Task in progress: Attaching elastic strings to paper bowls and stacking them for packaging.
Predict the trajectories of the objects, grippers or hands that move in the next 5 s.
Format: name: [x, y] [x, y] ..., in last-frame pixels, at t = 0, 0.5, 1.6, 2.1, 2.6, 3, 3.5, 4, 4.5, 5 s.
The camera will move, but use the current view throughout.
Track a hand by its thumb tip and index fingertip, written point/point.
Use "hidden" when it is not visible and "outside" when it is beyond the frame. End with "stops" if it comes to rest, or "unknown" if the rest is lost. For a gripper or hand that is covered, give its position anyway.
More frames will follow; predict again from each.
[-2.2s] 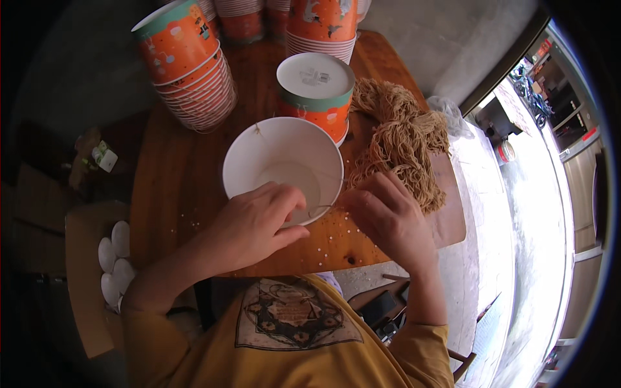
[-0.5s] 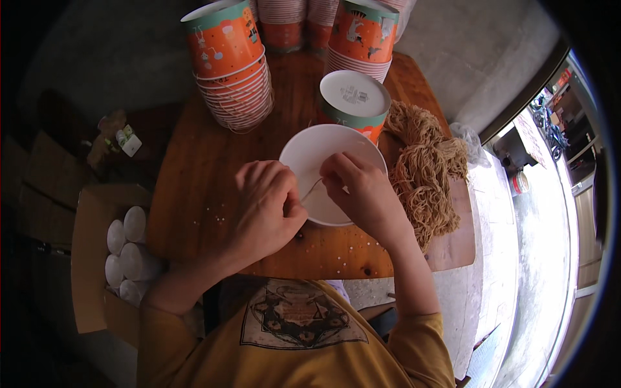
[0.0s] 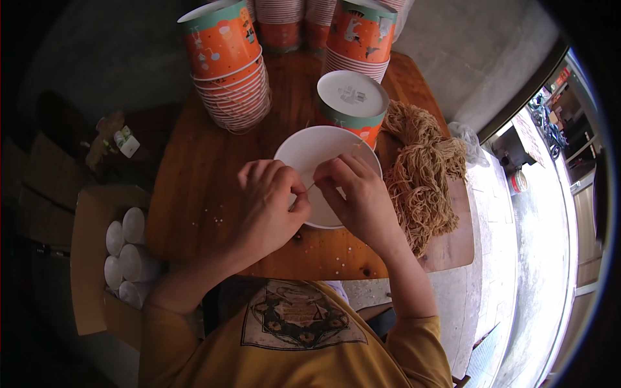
orange paper bowl with green base: [327, 175] [326, 179] [321, 176] [291, 183] [129, 46] [201, 15] [199, 13] [218, 28] stops
orange paper bowl with green base: [350, 107] [350, 107] [350, 107] [350, 107] [350, 107] [350, 107] [350, 107] [338, 110] [327, 101] [383, 98]
tan elastic string: [310, 187] [318, 181] [317, 178] [327, 171] hidden hidden hidden hidden hidden hidden
left hand: [299, 196]/[297, 190] [287, 211]/[287, 207] [284, 216]/[290, 210] [239, 195]/[243, 195] [55, 193]/[51, 174] [151, 181]/[153, 170] [183, 12]/outside [272, 110]/[268, 101] [266, 123]/[272, 118] [220, 124]/[224, 121]
right hand: [326, 184]/[327, 177] [335, 171]/[339, 169] [332, 167]/[336, 165] [327, 220]/[329, 196] [196, 49]/[203, 57] [247, 41]/[243, 46] [294, 53]/[285, 58] [355, 121]/[360, 108] [370, 111]/[379, 106] [426, 124]/[423, 124]

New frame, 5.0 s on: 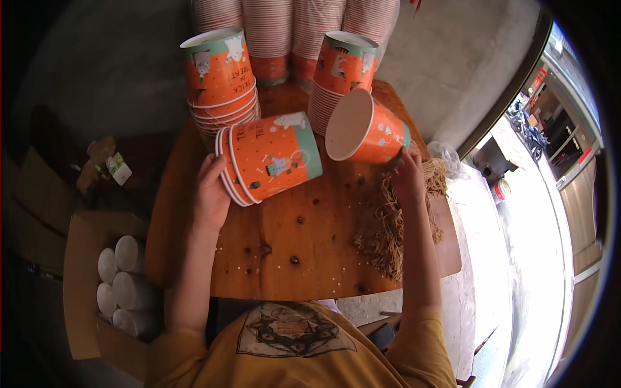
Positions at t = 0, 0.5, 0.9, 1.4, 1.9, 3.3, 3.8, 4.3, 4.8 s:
orange paper bowl with green base: [367, 129] [344, 147] [358, 154] stops
orange paper bowl with green base: [276, 155] [298, 161] [274, 182] [258, 160] [293, 117] stops
orange paper bowl with green base: hidden hidden [264, 133] [201, 118] [236, 185] [259, 164] stops
orange paper bowl with green base: hidden [250, 137] [222, 123] [142, 116] [201, 175] [175, 210] [201, 250] [223, 235] [223, 235]
tan elastic string: hidden hidden hidden hidden hidden hidden hidden [347, 223] [328, 256]
left hand: [221, 157]/[224, 154] [273, 160]/[268, 166] [248, 157]/[244, 161] [173, 189]/[171, 183] [227, 205]/[224, 207] [151, 278]/[148, 269] [194, 295]/[191, 292] [265, 294]/[261, 269] [260, 315]/[258, 307]
right hand: [407, 149]/[404, 150] [337, 175]/[354, 136] [290, 179]/[302, 153] [273, 187]/[271, 174] [260, 221]/[257, 152] [380, 213]/[376, 207] [373, 216]/[373, 213] [272, 278]/[268, 271] [263, 314]/[264, 316]

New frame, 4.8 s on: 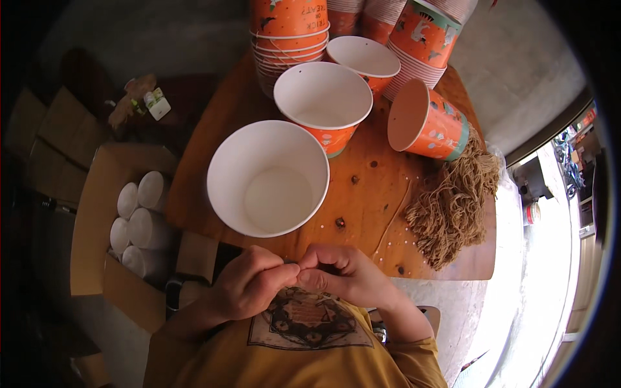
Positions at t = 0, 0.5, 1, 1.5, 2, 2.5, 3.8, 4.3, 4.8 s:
orange paper bowl with green base: [268, 178] [268, 178] [268, 178] [266, 184] [266, 191] [271, 198] [266, 200] [269, 208] [317, 231]
tan elastic string: [390, 223] [388, 247] [397, 241] [402, 247] [402, 245] [400, 246] [304, 213] [400, 242] [408, 232]
left hand: [294, 278]/[297, 268] [282, 271]/[274, 267] [288, 243]/[286, 221] [251, 202]/[268, 187] [258, 195]/[271, 176] [274, 218]/[292, 199] [293, 235]/[306, 204] [312, 221]/[317, 218] [362, 258]/[360, 248]
right hand: [300, 277]/[299, 279] [289, 273]/[287, 274] [311, 257]/[315, 259] [314, 232]/[320, 229] [304, 232]/[307, 228] [313, 236]/[316, 232] [308, 223]/[317, 214] [318, 229]/[326, 220] [359, 262]/[372, 254]

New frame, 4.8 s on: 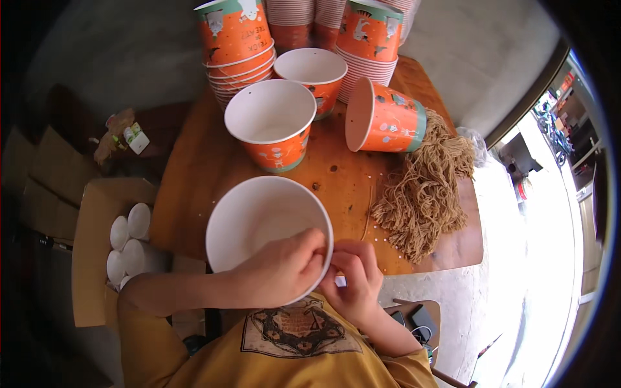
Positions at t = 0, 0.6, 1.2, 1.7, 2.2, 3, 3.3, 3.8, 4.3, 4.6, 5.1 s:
orange paper bowl with green base: [269, 239] [328, 214] [321, 203] stops
tan elastic string: [365, 229] [362, 216] [351, 197] [352, 201] [370, 207] [378, 210] [383, 209] [384, 199] [375, 207] [381, 213] [383, 221]
left hand: [321, 260]/[318, 250] [335, 200]/[337, 191] [346, 182]/[346, 182] [345, 209]/[350, 204] [370, 204]/[368, 205] [375, 212]/[374, 214] [379, 213]/[379, 218] [379, 211]/[377, 216] [370, 210]/[375, 207] [369, 222]/[377, 206] [370, 224]/[389, 190]
right hand: [321, 264]/[330, 255] [379, 226]/[384, 216] [347, 204]/[345, 203] [353, 200]/[352, 199] [383, 209]/[382, 197] [382, 188]/[376, 183] [384, 183]/[376, 173] [383, 219]/[393, 214] [376, 229]/[376, 225] [402, 222]/[406, 197] [378, 228]/[385, 220]

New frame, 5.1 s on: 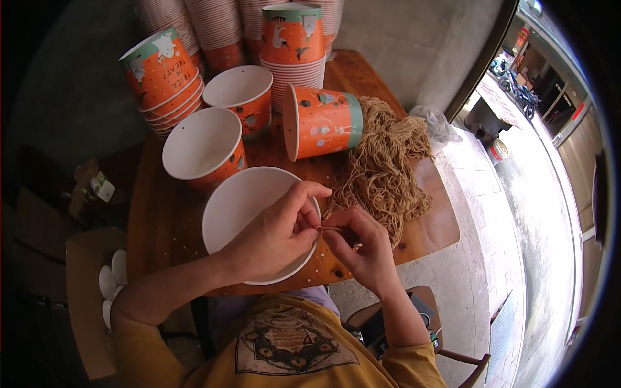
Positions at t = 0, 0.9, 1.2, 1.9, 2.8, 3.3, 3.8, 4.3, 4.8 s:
tan elastic string: [326, 228] [319, 228] [323, 228] [314, 228] [318, 225] [322, 228] [316, 229] stops
left hand: [314, 234]/[324, 195] [312, 232]/[308, 223] [312, 230]/[314, 225] [305, 233]/[307, 220] [308, 229]/[317, 194] [312, 227]/[320, 195] [310, 237]/[319, 204] [299, 233]/[303, 227] [302, 232]/[301, 226]

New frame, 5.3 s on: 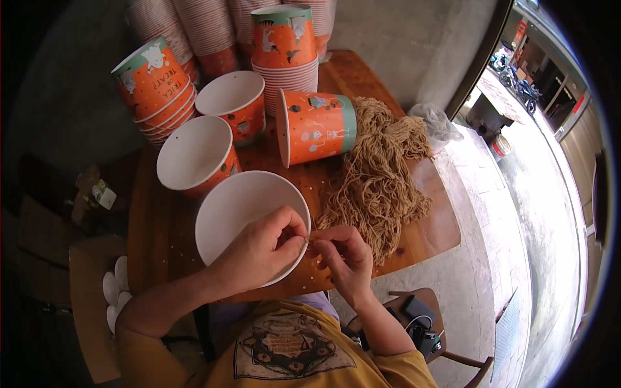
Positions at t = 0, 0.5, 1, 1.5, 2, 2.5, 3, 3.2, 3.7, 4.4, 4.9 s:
left hand: [303, 243]/[299, 236] [296, 239]/[298, 235] [301, 239]/[297, 235] [299, 238]/[295, 235] [290, 236]/[289, 233] [298, 238]/[297, 234] [299, 236]/[298, 232] stops
right hand: [319, 243]/[318, 236] [320, 245]/[320, 238] [306, 248]/[314, 231] [316, 248]/[320, 234] [316, 251]/[324, 241] [317, 251]/[329, 242] [318, 248]/[329, 242] [320, 248]/[328, 242] [325, 251]/[323, 242] [332, 236]/[324, 242] [326, 241]/[327, 243]

